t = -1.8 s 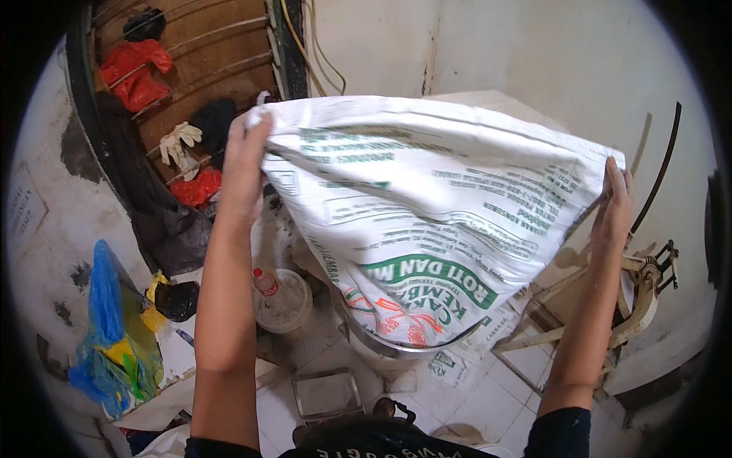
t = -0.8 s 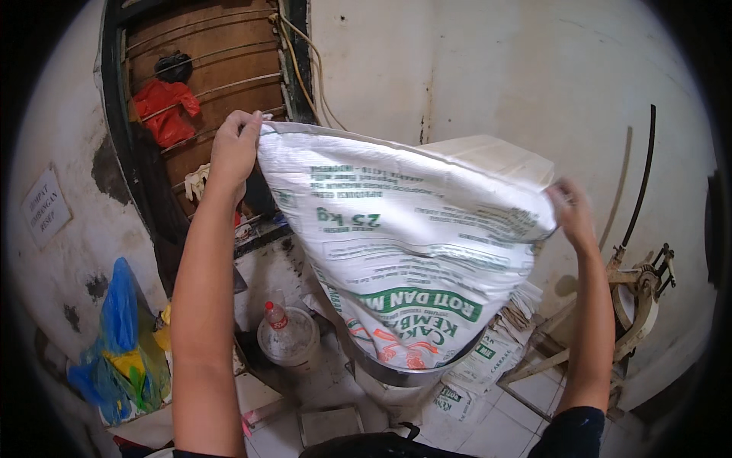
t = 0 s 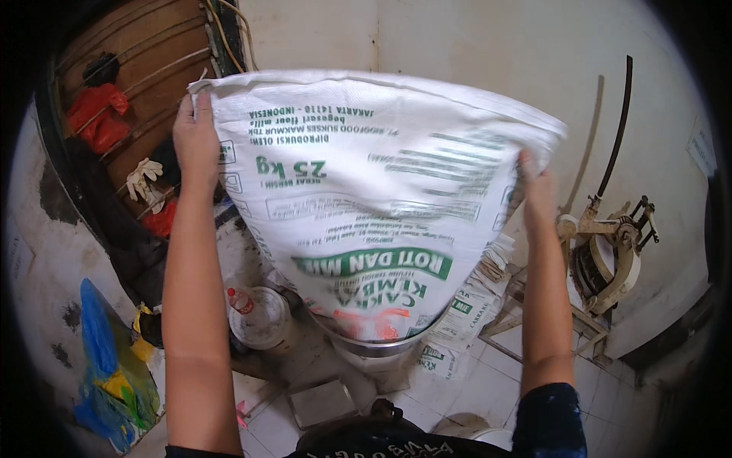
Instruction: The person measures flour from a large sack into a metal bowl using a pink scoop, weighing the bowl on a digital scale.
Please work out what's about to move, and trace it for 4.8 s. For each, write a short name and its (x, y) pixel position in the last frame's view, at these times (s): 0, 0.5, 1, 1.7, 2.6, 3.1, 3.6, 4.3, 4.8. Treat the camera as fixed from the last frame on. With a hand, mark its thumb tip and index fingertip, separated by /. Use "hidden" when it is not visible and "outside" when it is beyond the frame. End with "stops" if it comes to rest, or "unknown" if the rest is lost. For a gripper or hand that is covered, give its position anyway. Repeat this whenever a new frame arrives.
empty white flour sack with green print: (372, 200) (382, 193) (387, 237) (393, 283) (368, 374) (380, 306) (395, 261) (403, 369) (396, 329)
left hand: (207, 94)/(212, 91) (254, 217)/(264, 208) (270, 234)/(277, 229) (257, 251)/(258, 249) (246, 353)/(262, 350) (249, 245)/(266, 253) (243, 216)/(252, 221) (276, 395)/(285, 391) (242, 307)/(258, 302)
right hand: (518, 159)/(515, 167) (499, 224)/(490, 220) (492, 241)/(505, 236) (526, 253)/(509, 249) (507, 384)/(492, 377) (525, 255)/(510, 260) (534, 196)/(536, 200) (526, 356)/(515, 361) (541, 248)/(524, 256)

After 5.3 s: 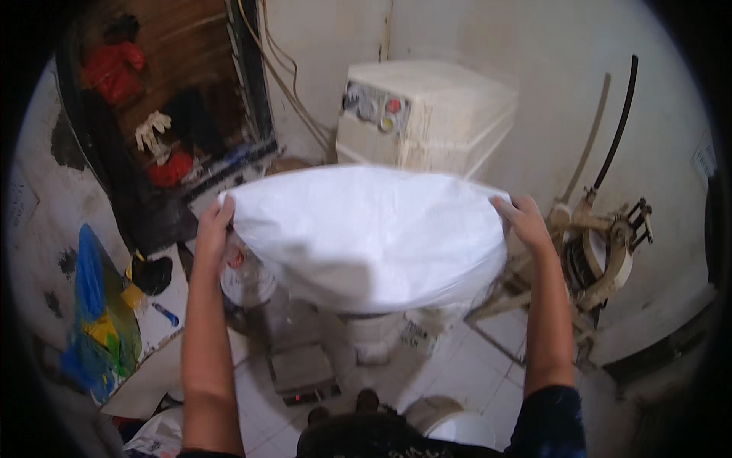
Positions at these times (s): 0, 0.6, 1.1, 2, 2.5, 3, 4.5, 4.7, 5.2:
empty white flour sack with green print: (366, 235) (386, 219) (426, 186) (400, 249) (399, 206) (370, 280) (378, 316) (387, 310) (399, 300)
left hand: (235, 198)/(241, 201) (240, 172)/(246, 171) (440, 26)/(433, 22) (309, 238)/(318, 232) (278, 203)/(283, 195) (282, 306)/(282, 296) (348, 315)/(357, 309) (348, 323)/(357, 316) (357, 298)/(346, 297)
right hand: (509, 203)/(511, 208) (529, 199)/(527, 198) (485, 178)/(498, 123) (483, 264)/(488, 252) (514, 246)/(513, 242) (449, 320)/(445, 322) (415, 363)/(395, 348) (419, 357)/(409, 340) (440, 312)/(444, 320)

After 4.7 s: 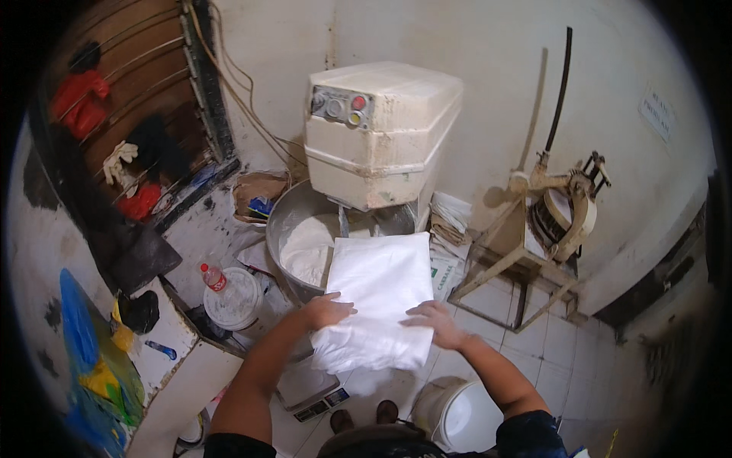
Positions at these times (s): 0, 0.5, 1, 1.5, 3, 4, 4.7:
empty white flour sack with green print: (377, 298) (386, 288) (383, 298) (382, 300) (451, 229) hidden hidden
left hand: (344, 317)/(350, 311) (347, 292)/(336, 295) (343, 294)/(335, 285) (376, 300)/(377, 277) (402, 277)/(393, 260) outside outside
right hand: (419, 332)/(406, 319) (426, 289)/(431, 298) (413, 301)/(417, 299) (407, 300)/(421, 270) (430, 254)/(427, 251) (262, 331)/(259, 320) outside

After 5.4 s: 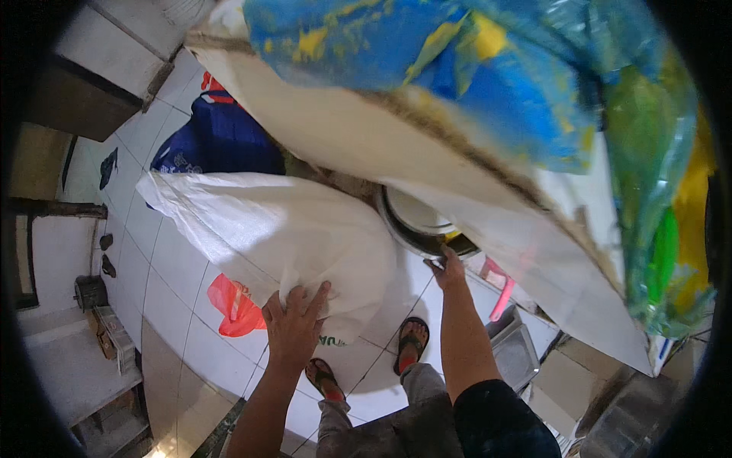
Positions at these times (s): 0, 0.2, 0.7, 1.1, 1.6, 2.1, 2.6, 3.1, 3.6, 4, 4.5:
large metal bowl: (421, 227) (436, 230) (437, 235) (437, 235) (444, 248) (458, 299) (453, 418) outside hidden hidden outside
stack of plates topped with a white lid: (417, 212) (417, 212) (417, 212) (417, 212) (417, 212) (452, 286) (447, 409) outside outside outside hidden
yellow cup: (451, 236) (451, 236) (451, 236) (451, 236) (451, 236) (480, 324) (474, 436) hidden hidden hidden hidden
partly filled white flour sack: (286, 246) (299, 242) (293, 246) (295, 243) (289, 244) (302, 244) (307, 342) stops
pink scoop: (499, 284) (499, 284) (527, 299) (525, 295) (524, 294) (524, 294) (524, 294) (524, 294) hidden hidden hidden
left hand: (319, 317)/(329, 284) (322, 312)/(334, 281) (309, 316)/(319, 282) (314, 314)/(323, 283) (317, 315)/(326, 283) (317, 311)/(323, 278) (406, 398)/(417, 380) (433, 455)/(420, 428) outside outside unknown
right hand: (445, 247)/(445, 243) (452, 252)/(451, 248) (501, 293)/(527, 300) (527, 280)/(518, 273) (464, 280)/(466, 271) (470, 349)/(470, 342) (453, 446)/(459, 434) outside outside outside outside

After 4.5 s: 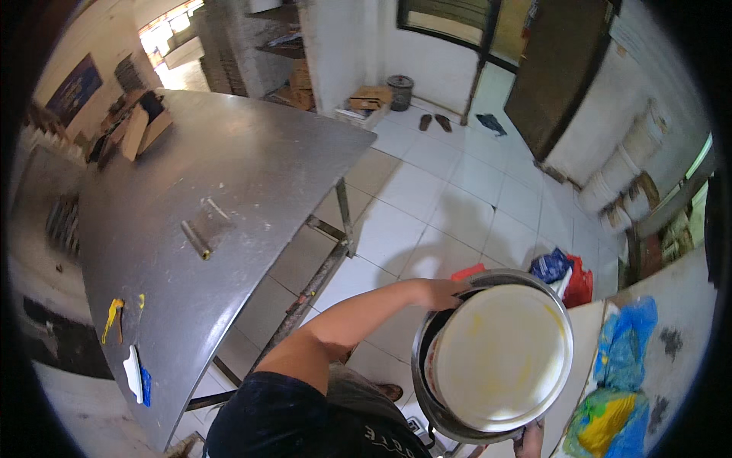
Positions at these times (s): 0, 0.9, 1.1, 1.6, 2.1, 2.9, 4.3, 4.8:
large metal bowl: (486, 357) (403, 256) (401, 255) (402, 254) (416, 271) (457, 314) (415, 442) (422, 433)
stack of plates topped with a white lid: (501, 355) (263, 175) (265, 171) (265, 171) (265, 171) (265, 171) hidden hidden
purple plate: hidden (389, 265) (386, 264) (382, 257) (405, 283) (310, 153) hidden hidden
yellow cup: hidden (441, 276) (441, 276) (456, 274) (398, 269) (325, 159) hidden hidden
left hand: (463, 307)/(473, 294) (228, 205)/(234, 198) (205, 193)/(194, 189) (465, 309)/(470, 260) (424, 242)/(423, 224) (255, 142)/(262, 147) (461, 322)/(466, 326) (440, 401)/(437, 399)
right hand: (527, 415)/(530, 403) (456, 336)/(467, 320) (455, 336)/(466, 319) (449, 341)/(461, 321) (465, 358)/(478, 342) (470, 396)/(476, 382) (384, 427)/(379, 433) (389, 425)/(387, 431)

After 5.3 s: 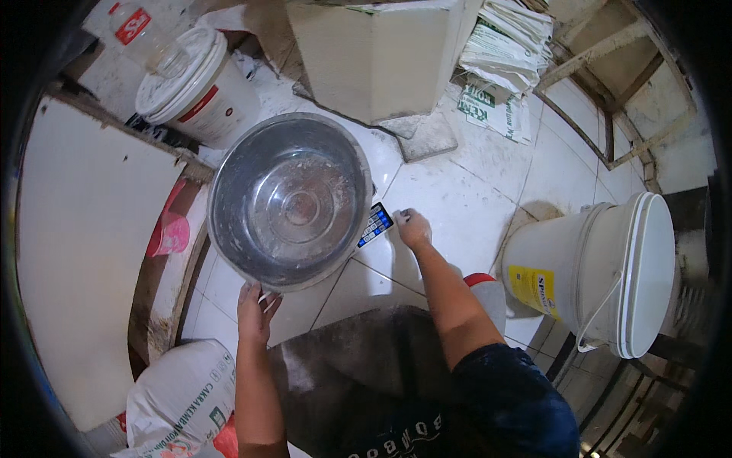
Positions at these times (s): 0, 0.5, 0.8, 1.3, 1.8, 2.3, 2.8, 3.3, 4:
large metal bowl: (291, 202) (285, 202) (313, 159) stops
partly filled white flour sack: (183, 403) (183, 403) (183, 403) (183, 403) (183, 403) (169, 404) (167, 409) (154, 415) (154, 415)
left hand: (255, 282)/(259, 277) (243, 288)/(251, 288) (240, 292)/(243, 291) (211, 318)/(224, 314) outside (152, 453)/(180, 453) (172, 434)/(183, 430) outside (143, 433)/(141, 425)
right hand: (394, 214)/(406, 205) (377, 225)/(381, 215) (379, 226)/(383, 216) (439, 181)/(444, 168) (425, 190)/(418, 188) (153, 420)/(142, 403) (103, 405)/(108, 400) (44, 188)/(47, 169) (72, 128)/(80, 114)

